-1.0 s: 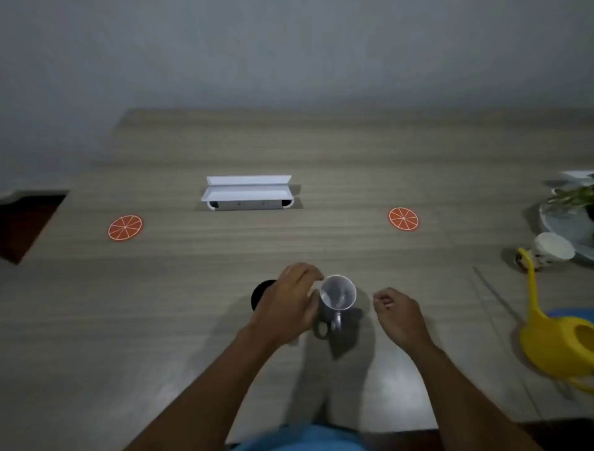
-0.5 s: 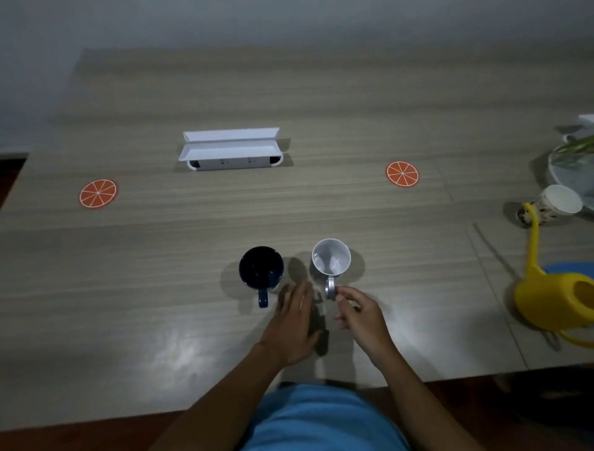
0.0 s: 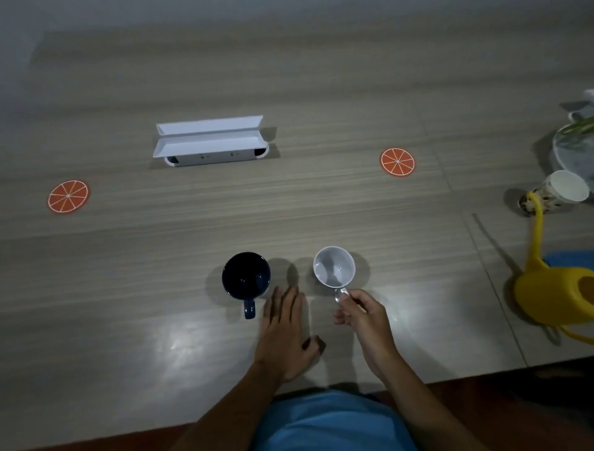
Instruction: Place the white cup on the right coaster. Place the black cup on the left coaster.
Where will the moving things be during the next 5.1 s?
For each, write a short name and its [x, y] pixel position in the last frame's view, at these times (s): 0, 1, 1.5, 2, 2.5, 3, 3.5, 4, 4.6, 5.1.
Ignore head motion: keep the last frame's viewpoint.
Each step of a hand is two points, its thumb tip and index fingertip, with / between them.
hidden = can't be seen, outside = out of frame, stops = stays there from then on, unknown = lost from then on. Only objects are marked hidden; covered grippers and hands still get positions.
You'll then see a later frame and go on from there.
white cup: [334, 270] [416, 162] [418, 142] [414, 145] [413, 145] [411, 147] [411, 147] [411, 147] [411, 147] hidden
black cup: [246, 277] [246, 277] [246, 277] [246, 277] [246, 277] [246, 277] [246, 277] [246, 277] [217, 272] [73, 235]
left hand: [318, 336]/[299, 292] [356, 229]/[334, 206] [355, 230]/[332, 207] [355, 229]/[333, 207] [354, 231]/[332, 208] [349, 240]/[331, 217] [294, 332]/[283, 305] [264, 311]/[251, 302] [205, 301]/[210, 309] [60, 263]/[72, 268]
right hand: [341, 295]/[337, 302] [417, 180]/[410, 184] [424, 158]/[419, 164] [419, 158]/[414, 164] [419, 156]/[414, 165] [398, 240]/[397, 233] [319, 304]/[330, 272] [308, 309]/[323, 277] [273, 305]/[285, 277] [159, 294]/[172, 257]

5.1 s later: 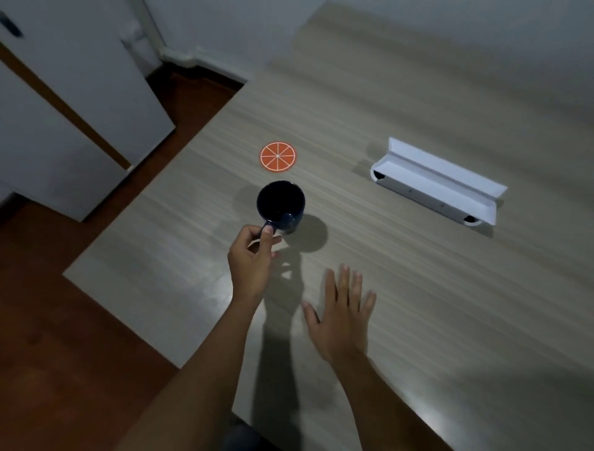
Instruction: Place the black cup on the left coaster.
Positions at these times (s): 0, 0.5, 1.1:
black cup: [281, 206] [263, 141] [275, 134]
left hand: [266, 229]/[270, 238] [254, 160]/[258, 167] [265, 147]/[268, 154]

